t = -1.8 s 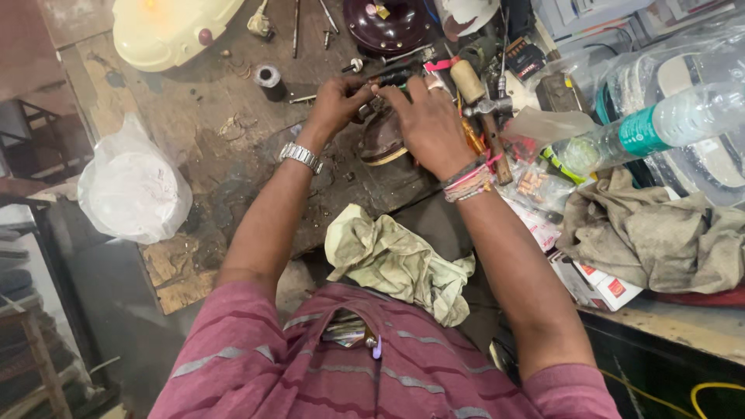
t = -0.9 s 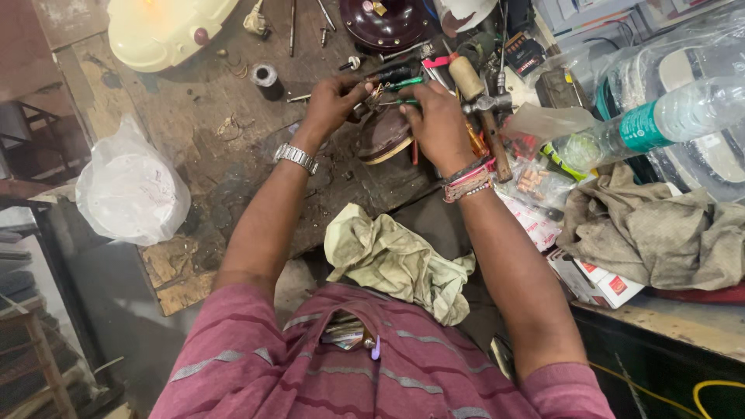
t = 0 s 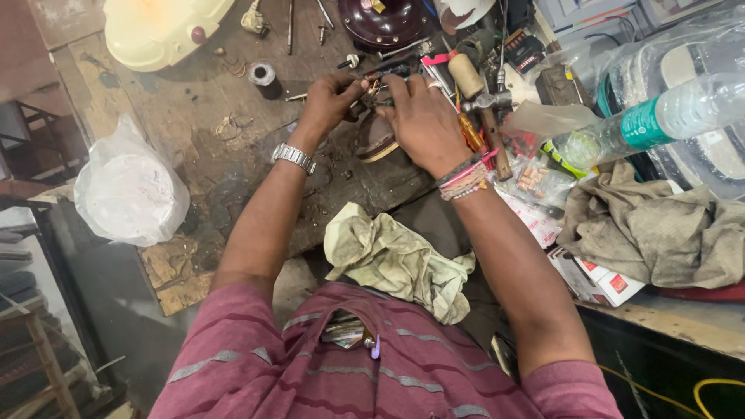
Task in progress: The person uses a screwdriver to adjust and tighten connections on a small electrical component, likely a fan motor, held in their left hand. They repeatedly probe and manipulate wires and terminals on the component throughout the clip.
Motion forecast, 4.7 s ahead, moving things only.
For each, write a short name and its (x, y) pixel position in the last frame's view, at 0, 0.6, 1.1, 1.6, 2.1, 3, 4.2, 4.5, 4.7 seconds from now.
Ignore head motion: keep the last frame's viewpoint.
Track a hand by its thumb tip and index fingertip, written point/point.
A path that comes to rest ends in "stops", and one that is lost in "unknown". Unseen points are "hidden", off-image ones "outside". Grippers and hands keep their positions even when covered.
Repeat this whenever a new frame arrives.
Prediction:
small green screwdriver: (385, 102) (400, 101) (410, 99) (411, 109) (412, 104) hidden (403, 116) (418, 113) (406, 112)
left hand: (366, 81)/(367, 88) (367, 85)/(366, 89) (365, 91)/(369, 89) (368, 99)/(373, 95) stops
right hand: (384, 106)/(388, 80) (395, 108)/(391, 89) (401, 107)/(402, 93) (395, 114)/(402, 103) (396, 112)/(394, 103) (402, 120)/(400, 114) (399, 122)/(401, 110) (394, 112)/(397, 95) (385, 113)/(387, 97)

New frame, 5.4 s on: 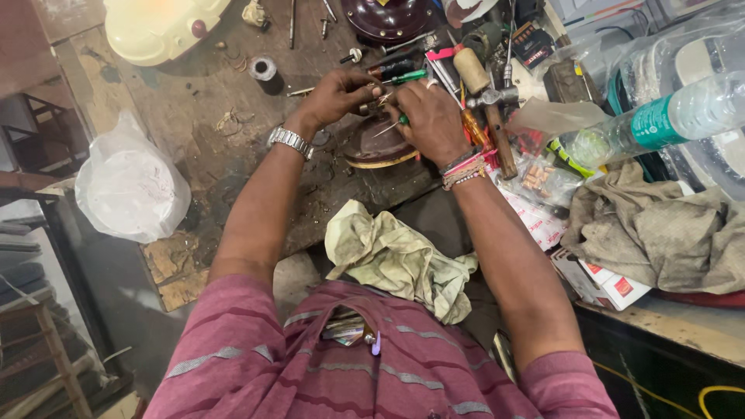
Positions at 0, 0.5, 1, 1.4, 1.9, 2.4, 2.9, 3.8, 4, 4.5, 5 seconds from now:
small green screwdriver: (400, 120) (418, 108) (418, 110) (407, 111) (403, 112) (401, 113) (398, 114) (396, 116) (395, 116) (394, 117) (416, 116)
right hand: (388, 112)/(395, 103) (404, 111)/(399, 90) (396, 120)/(393, 108) (397, 116)/(399, 107) (395, 115)/(400, 106) (397, 114)/(399, 106) (400, 117)/(401, 106) (398, 121)/(399, 103) (399, 120)/(397, 106) (398, 120)/(397, 107) (406, 121)/(408, 107)

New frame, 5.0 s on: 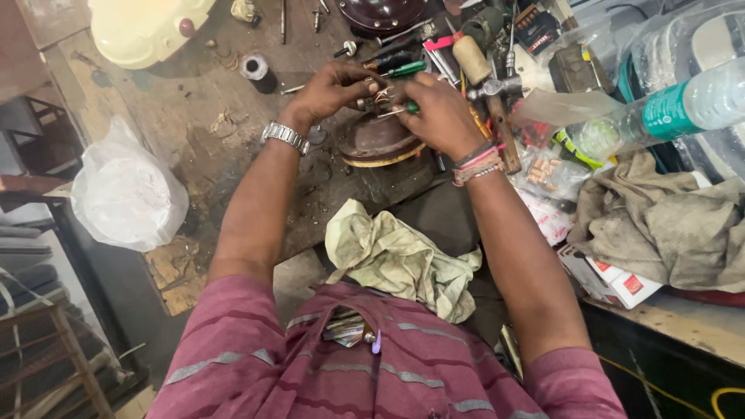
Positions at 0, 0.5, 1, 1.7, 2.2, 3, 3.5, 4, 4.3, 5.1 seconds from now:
small green screwdriver: (410, 108) (394, 111) (408, 107) (409, 99) (405, 98) (415, 92) (400, 102) (397, 112) (393, 113) (400, 114)
right hand: (400, 114)/(401, 99) (382, 110)/(378, 93) (395, 98)/(412, 96) (385, 97)/(386, 82) (379, 97)/(395, 89) (390, 97)/(389, 83) (386, 110)/(386, 98) stops

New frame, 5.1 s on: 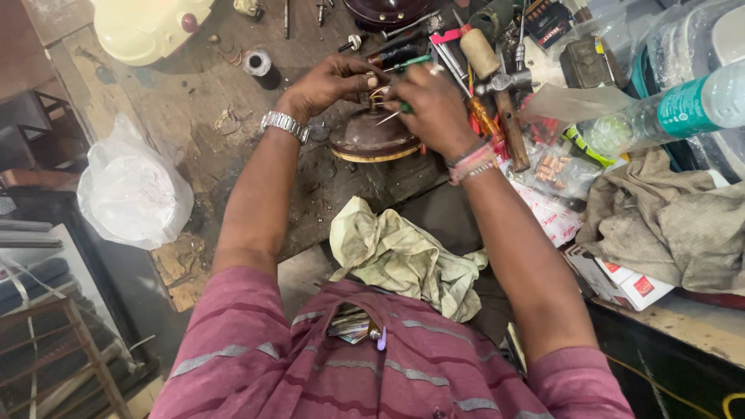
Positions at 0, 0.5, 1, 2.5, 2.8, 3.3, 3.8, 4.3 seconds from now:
small green screwdriver: (404, 109) (438, 133) (407, 126) (426, 130) (422, 126) (424, 127) (404, 132) (424, 121)
left hand: (374, 84)/(385, 78) (371, 104)/(364, 90) (385, 103)/(373, 80) (387, 99)/(390, 89) (388, 101)/(393, 89) (388, 101)/(392, 92) (389, 102)/(393, 92) (390, 108)/(394, 98)
right hand: (387, 109)/(391, 98) (419, 122)/(422, 111) (395, 112)/(398, 98) (422, 107)/(408, 122) (413, 100)/(399, 112) (418, 108)/(409, 110) (407, 115)/(411, 114) (404, 108)/(408, 115)

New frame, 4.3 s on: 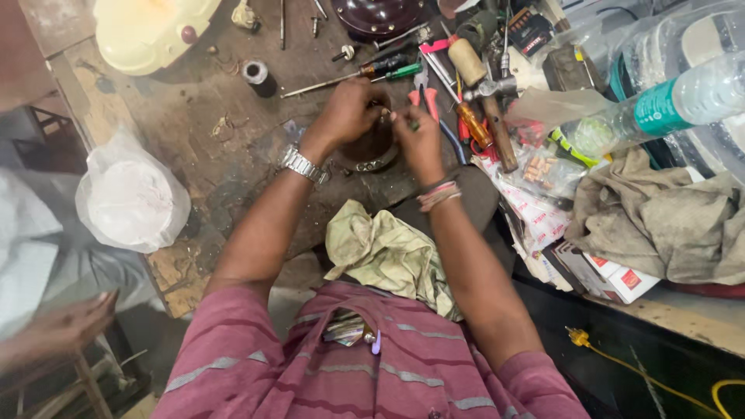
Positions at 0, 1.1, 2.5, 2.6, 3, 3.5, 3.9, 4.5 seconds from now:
small green screwdriver: (413, 125) hidden (407, 108) (405, 109) (400, 111) (393, 116) (395, 114) (428, 105)
left hand: (380, 112)/(384, 103) (353, 99)/(345, 93) (364, 89)/(368, 106) (366, 89)/(365, 107) (367, 89)/(368, 105) (370, 92)/(372, 104) (373, 92)/(371, 106) (363, 93)/(379, 83)
right hand: (393, 112)/(398, 120) (411, 138)/(409, 136) (382, 120)/(380, 108) (381, 120)/(384, 108) (382, 118)/(387, 106) (382, 118)/(388, 107) (382, 120)/(386, 108) (423, 113)/(425, 98)

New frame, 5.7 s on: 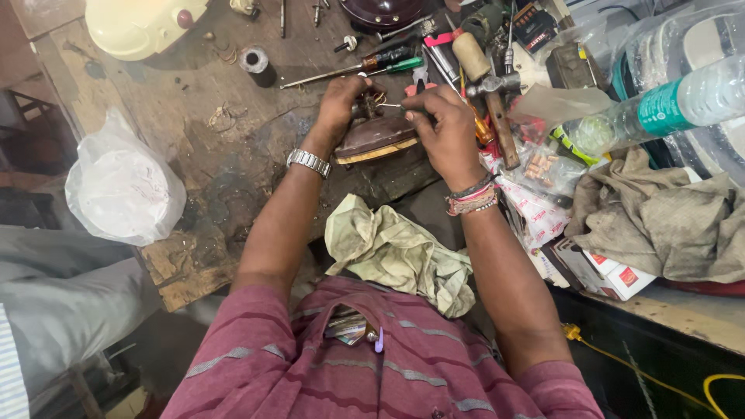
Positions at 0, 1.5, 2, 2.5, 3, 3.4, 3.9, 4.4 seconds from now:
small green screwdriver: (407, 107) (411, 111) (425, 110) (412, 116) (409, 118) (413, 116) (414, 114) (395, 118)
right hand: (410, 114)/(408, 101) (403, 115)/(417, 96) (416, 116)/(419, 103) (412, 123)/(410, 108) (409, 124)/(407, 109) (408, 120)/(423, 104) (405, 115)/(421, 108) (400, 107)/(417, 120)

